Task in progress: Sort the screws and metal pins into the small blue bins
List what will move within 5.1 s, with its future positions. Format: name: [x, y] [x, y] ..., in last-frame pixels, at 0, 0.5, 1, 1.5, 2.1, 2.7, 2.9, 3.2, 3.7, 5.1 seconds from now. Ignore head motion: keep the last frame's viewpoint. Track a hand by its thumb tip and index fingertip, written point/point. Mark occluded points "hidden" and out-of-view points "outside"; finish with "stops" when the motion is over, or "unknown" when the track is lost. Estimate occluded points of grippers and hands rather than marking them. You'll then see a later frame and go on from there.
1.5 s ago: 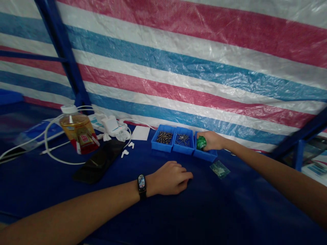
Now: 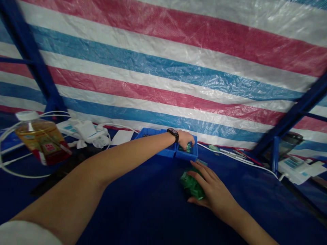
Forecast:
small blue plastic bin: [167, 150] [167, 150] [167, 150] [167, 150] [166, 143] [169, 169] [184, 165] [179, 169] [163, 156] [160, 156]
small bunch of green plastic bags: [188, 146] [193, 133] [182, 170] [168, 175] stops
bunch of thin metal pins: [167, 143] [167, 143] [167, 143] [167, 143] [168, 140] [164, 182] [172, 176] [170, 181] [163, 171] [157, 165]
left hand: [185, 152]/[193, 147] [195, 138]/[200, 131] [182, 159]/[180, 158] [164, 157]/[167, 148] [161, 155]/[163, 150] [151, 197]/[161, 194] [145, 197]/[157, 187] [153, 192]/[157, 159] [150, 181]/[152, 161] [152, 181]/[142, 163]
right hand: [190, 200]/[187, 175] [188, 202]/[185, 171] [213, 165]/[210, 163] [212, 165]/[210, 163] [206, 170]/[207, 168] [168, 183]/[171, 167] [176, 178]/[181, 169] [173, 182]/[178, 170] [182, 181]/[185, 159] [160, 197]/[162, 185]

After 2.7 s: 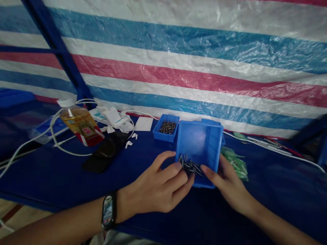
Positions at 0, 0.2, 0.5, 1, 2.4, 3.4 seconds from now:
small blue plastic bin: [198, 154] [212, 151] [209, 156] [190, 142] [185, 141] [182, 132]
bunch of thin metal pins: [190, 165] [197, 161] [195, 166] [187, 156] [180, 150] [182, 168]
left hand: [184, 179]/[194, 177] [178, 178]/[194, 171] [185, 174]/[186, 143] [181, 164]/[179, 145] [180, 164]/[167, 146] [179, 158]/[164, 141]
right hand: [201, 167]/[199, 152] [209, 163]/[210, 154] [206, 167]/[208, 155] [214, 166]/[217, 144] [187, 179]/[188, 168] [181, 177]/[182, 160]

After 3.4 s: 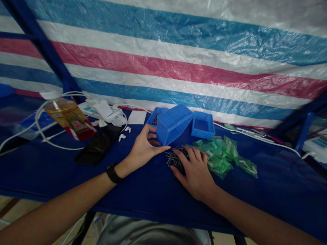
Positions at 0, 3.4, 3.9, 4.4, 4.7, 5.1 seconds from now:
small blue plastic bin: [156, 117] [156, 117] [156, 117] [156, 117] [157, 119] [152, 124]
small blue plastic bin: [174, 124] [181, 118] stops

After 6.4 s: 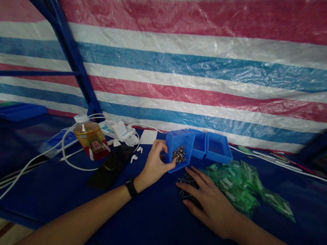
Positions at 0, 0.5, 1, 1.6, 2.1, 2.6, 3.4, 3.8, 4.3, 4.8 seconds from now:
small blue plastic bin: [179, 150] [185, 148] [185, 148] [170, 131] [173, 138] stops
bunch of round-headed screws: [179, 155] [184, 168] [182, 173] [182, 173] [182, 173] [182, 173] [187, 172] [184, 175] [181, 177] [179, 177]
left hand: [175, 159]/[167, 155] [177, 162]/[171, 159] [174, 160]/[170, 159] [168, 129]/[162, 127] [167, 137]/[169, 135] [173, 219]/[171, 160] [194, 188]/[197, 157] [167, 227]/[180, 163] [181, 216]/[186, 154] [176, 206]/[187, 154]
right hand: [186, 202]/[177, 185] [187, 202]/[177, 184] [188, 201]/[179, 183] [191, 172]/[185, 163] [179, 181]/[174, 166] [199, 187]/[194, 165] unknown

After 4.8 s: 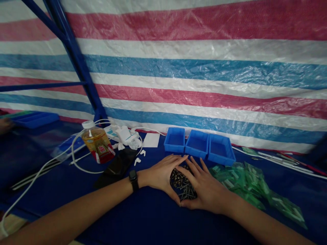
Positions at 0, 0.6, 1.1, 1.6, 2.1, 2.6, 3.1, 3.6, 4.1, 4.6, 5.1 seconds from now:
small blue plastic bin: [197, 144] [197, 144] [197, 144] [197, 144] [197, 144] [197, 144] [197, 144] [197, 144] [188, 141] stops
small blue plastic bin: [221, 150] [221, 150] [221, 150] [221, 150] [221, 150] [221, 150] [221, 150] [219, 145] [209, 141] stops
small bunch of green plastic bags: [217, 173] [217, 173] [217, 173] [201, 183] [207, 175] [214, 178] stops
bunch of round-headed screws: [179, 180] [178, 181] [179, 185] [181, 181] [183, 183] [185, 182] [184, 185] [176, 179] stops
left hand: [178, 209]/[188, 157] [178, 212]/[188, 158] [190, 230]/[191, 160] [192, 222]/[195, 174] [193, 213]/[197, 178] [189, 229]/[196, 168] [191, 217]/[197, 165] [171, 150]/[176, 147] [176, 151]/[175, 147] [178, 148]/[170, 147] [178, 147]/[169, 145]
right hand: [181, 208]/[175, 167] [183, 204]/[174, 170] [180, 196]/[171, 169] [204, 189]/[196, 176] [215, 177]/[209, 178] [212, 228]/[211, 216] [198, 197]/[193, 188] [210, 157]/[205, 145] [199, 153]/[197, 152] [197, 154]/[191, 147] [199, 151]/[190, 142]

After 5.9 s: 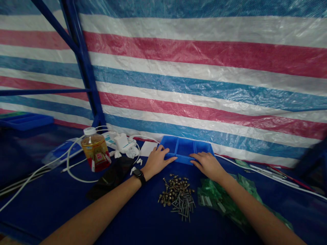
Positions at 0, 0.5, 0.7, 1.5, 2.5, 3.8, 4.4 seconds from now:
single round-headed screw: hidden hidden hidden [184, 176] [180, 177] [184, 186] [183, 188]
left hand: [176, 159]/[170, 153] [169, 168]/[169, 167] [167, 171]/[169, 171] [170, 176]/[171, 177] [179, 180]/[182, 178] [184, 192]/[184, 185] [182, 193]/[186, 185]
right hand: [192, 161]/[190, 156] [196, 177]/[190, 174] [190, 181]/[183, 176] [187, 176]/[185, 179] [187, 182]/[181, 177] [191, 196]/[185, 192] [191, 198]/[185, 198]

